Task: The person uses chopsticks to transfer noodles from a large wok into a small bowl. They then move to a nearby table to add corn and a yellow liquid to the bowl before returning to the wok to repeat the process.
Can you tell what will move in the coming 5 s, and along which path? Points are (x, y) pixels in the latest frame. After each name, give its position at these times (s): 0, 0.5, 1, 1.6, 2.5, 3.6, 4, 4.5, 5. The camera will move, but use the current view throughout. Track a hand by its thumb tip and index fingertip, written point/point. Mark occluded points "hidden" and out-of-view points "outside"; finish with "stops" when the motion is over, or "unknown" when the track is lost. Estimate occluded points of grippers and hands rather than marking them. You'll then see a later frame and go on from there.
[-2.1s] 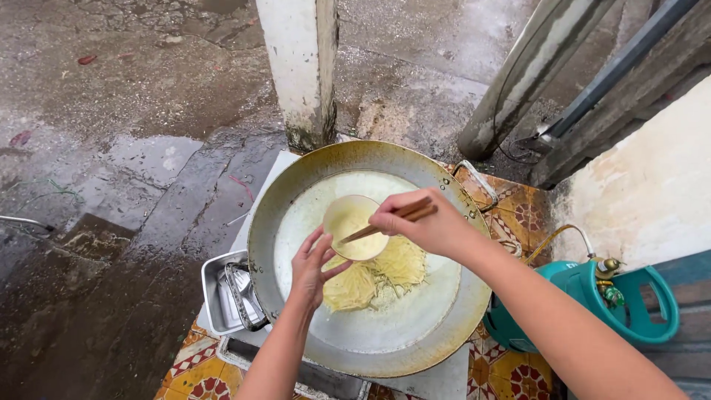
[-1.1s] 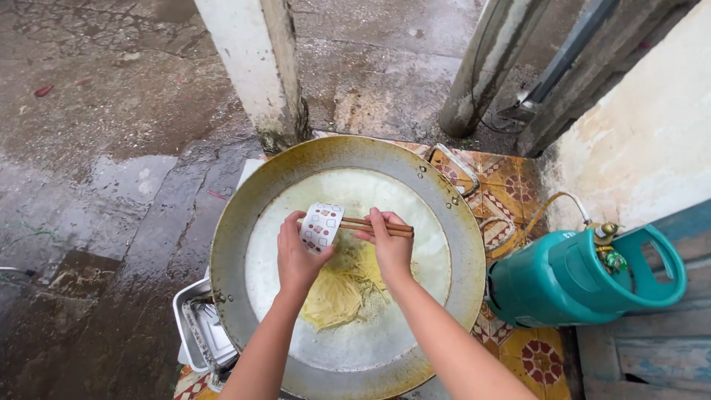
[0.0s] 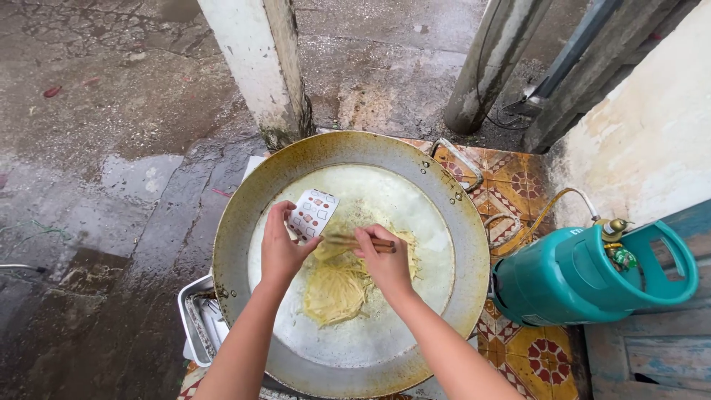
small patterned white bowl: (312, 213) (308, 214) (310, 213) (306, 214) (303, 211) (320, 217) (328, 215) (297, 198) (288, 205)
left hand: (318, 242)/(292, 210) (315, 240)/(287, 211) (317, 238)/(285, 211) (314, 237)/(281, 213) (311, 234)/(276, 208) (317, 244)/(297, 212) (322, 245)/(307, 216) (304, 226)/(270, 211) (296, 228)/(258, 220)
right hand: (356, 231)/(354, 238) (354, 224)/(350, 230) (370, 231)/(366, 235) (354, 247)/(352, 254) (360, 223)/(358, 229) (355, 243)/(351, 245) (362, 236)/(360, 239) (359, 232)/(357, 234) (343, 232)/(343, 236)

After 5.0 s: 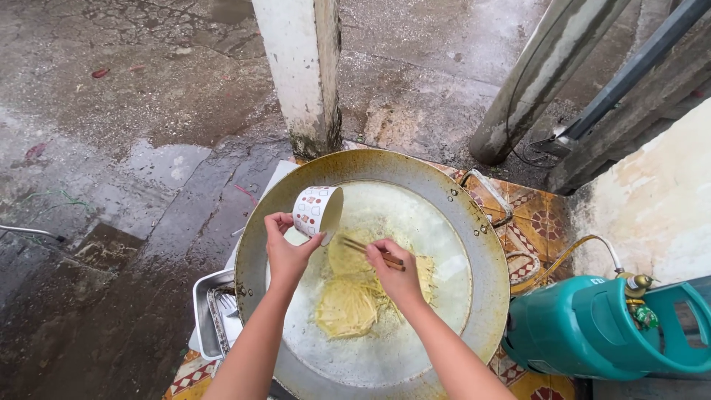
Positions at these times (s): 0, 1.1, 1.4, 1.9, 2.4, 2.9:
pair of wooden chopsticks: (372, 252) (373, 255) (376, 271) (391, 263) stops
left hand: (322, 236)/(287, 224) (318, 239)/(279, 231) (319, 240)/(280, 233) stops
right hand: (368, 248)/(367, 252) (372, 249)/(368, 254) (370, 268)/(367, 272) (389, 257)/(385, 262) stops

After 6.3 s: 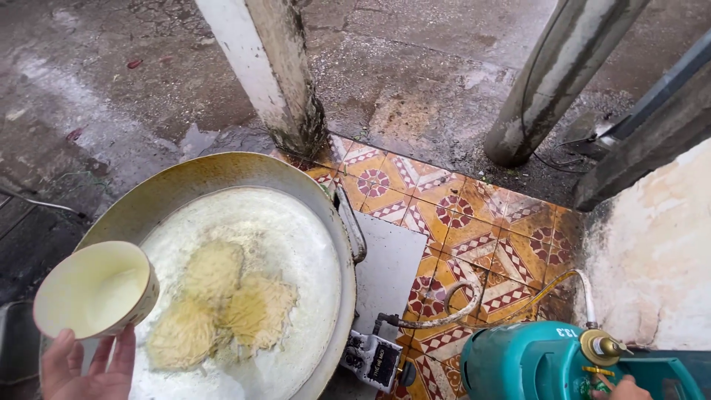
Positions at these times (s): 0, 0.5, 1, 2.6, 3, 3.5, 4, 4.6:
small patterned white bowl: (96, 290) (34, 353) outside outside outside outside hidden hidden
pair of wooden chopsticks: hidden (484, 221) outside outside outside outside outside outside

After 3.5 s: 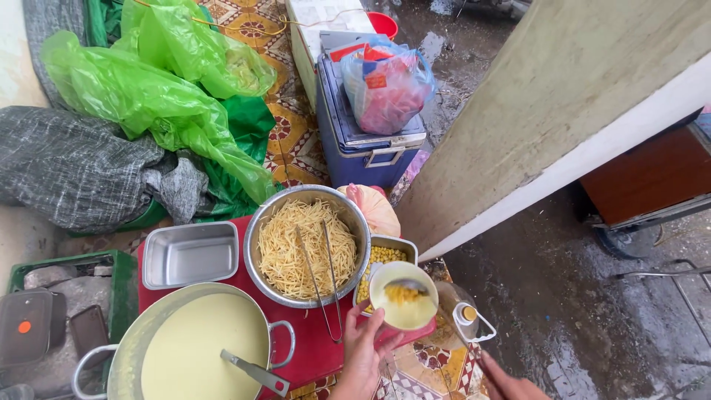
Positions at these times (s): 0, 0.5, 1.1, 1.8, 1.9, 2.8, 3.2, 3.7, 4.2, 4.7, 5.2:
small patterned white bowl: (403, 296) (367, 292) (161, 335) (68, 369) (67, 362) (150, 346) (106, 344) (116, 317) outside outside hidden
pair of wooden chopsticks: (489, 376) (495, 345) (340, 342) (322, 358) (342, 368) (332, 378) (293, 344) (295, 315) outside hidden hidden
steel ladle with dark red handle: (442, 314) (438, 288) (378, 309) (378, 309) (378, 309) (378, 309) (378, 309) (378, 309) (378, 309) (378, 309) hidden
ladle with grey handle: (247, 368) (247, 368) (247, 368) (235, 348) (230, 349) (209, 349) (226, 337) (256, 347) (256, 347) hidden hidden
left hand: (383, 313)/(372, 305) (345, 305)/(333, 298) (124, 382)/(118, 360) outside outside/(33, 396) (102, 382)/(101, 361) (73, 385)/(70, 369) (68, 356)/(76, 338) outside/(370, 377) outside unknown
right hand: (477, 390)/(480, 345) (472, 340)/(467, 330) (292, 355)/(292, 343) (275, 350)/(256, 345) (260, 360)/(267, 343) (290, 381)/(239, 350) (256, 367)/(255, 347) (248, 311)/(269, 326) outside unknown

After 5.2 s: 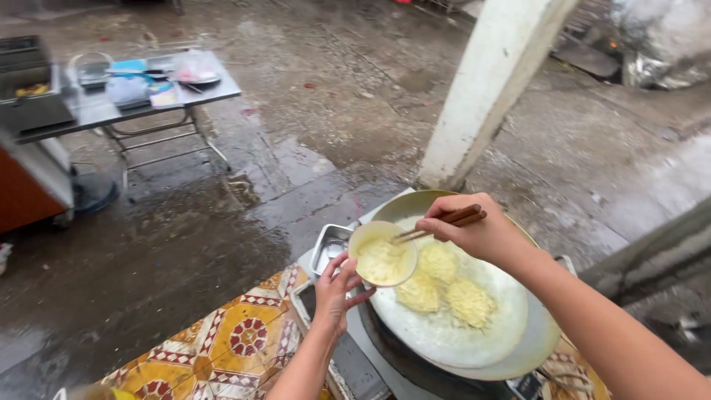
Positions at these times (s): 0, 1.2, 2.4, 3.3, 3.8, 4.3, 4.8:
small patterned white bowl: (382, 253) (465, 224) (478, 233) (496, 231) (495, 228) (492, 223) (490, 221)
pair of wooden chopsticks: (439, 226) (501, 203) (524, 243) (520, 252) (522, 248) (516, 248) (512, 245)
left hand: (355, 259)/(350, 253) (447, 218)/(440, 219) (482, 243)/(466, 217) (487, 247)/(495, 218) (484, 242)/(492, 215) (478, 238)/(485, 214) (478, 236)/(482, 211)
right hand: (421, 226)/(426, 229) (490, 195)/(491, 200) (529, 231)/(520, 236) (522, 243)/(518, 248) (521, 236)/(516, 239) (516, 239)/(512, 243) (513, 237)/(510, 240)

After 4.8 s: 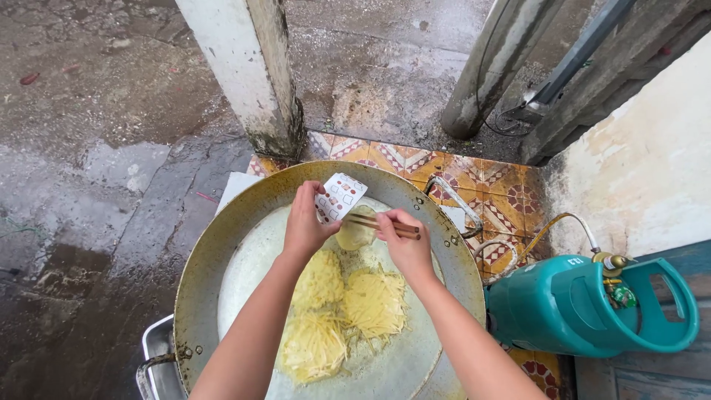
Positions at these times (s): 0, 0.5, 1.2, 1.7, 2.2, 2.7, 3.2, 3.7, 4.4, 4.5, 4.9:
small patterned white bowl: (340, 198) (335, 194) (329, 190) (329, 192) (340, 201) (320, 190) (301, 191) (273, 255) (266, 274) (265, 278) (271, 279)
pair of wooden chopsticks: (382, 226) (378, 235) (377, 216) (375, 227) (382, 227) (369, 226) (374, 221) (383, 243) (366, 236) (383, 232) (392, 248)
left hand: (339, 226)/(322, 193) (339, 222)/(317, 192) (333, 215)/(308, 186) (333, 217)/(307, 188) (334, 229)/(318, 199) (323, 219)/(297, 195) (298, 210)/(263, 212) (257, 291)/(241, 300) (249, 316)/(239, 322) (247, 320)/(238, 326) (255, 321)/(246, 328)
right hand: (378, 216)/(377, 219) (373, 225)/(371, 230) (373, 206)/(371, 211) (367, 216)/(366, 224) (374, 214)/(370, 218) (363, 215)/(362, 221) (375, 210)/(371, 215) (375, 236)/(374, 244) (359, 226)/(359, 237) (377, 224)/(376, 226) (385, 239)/(384, 246)

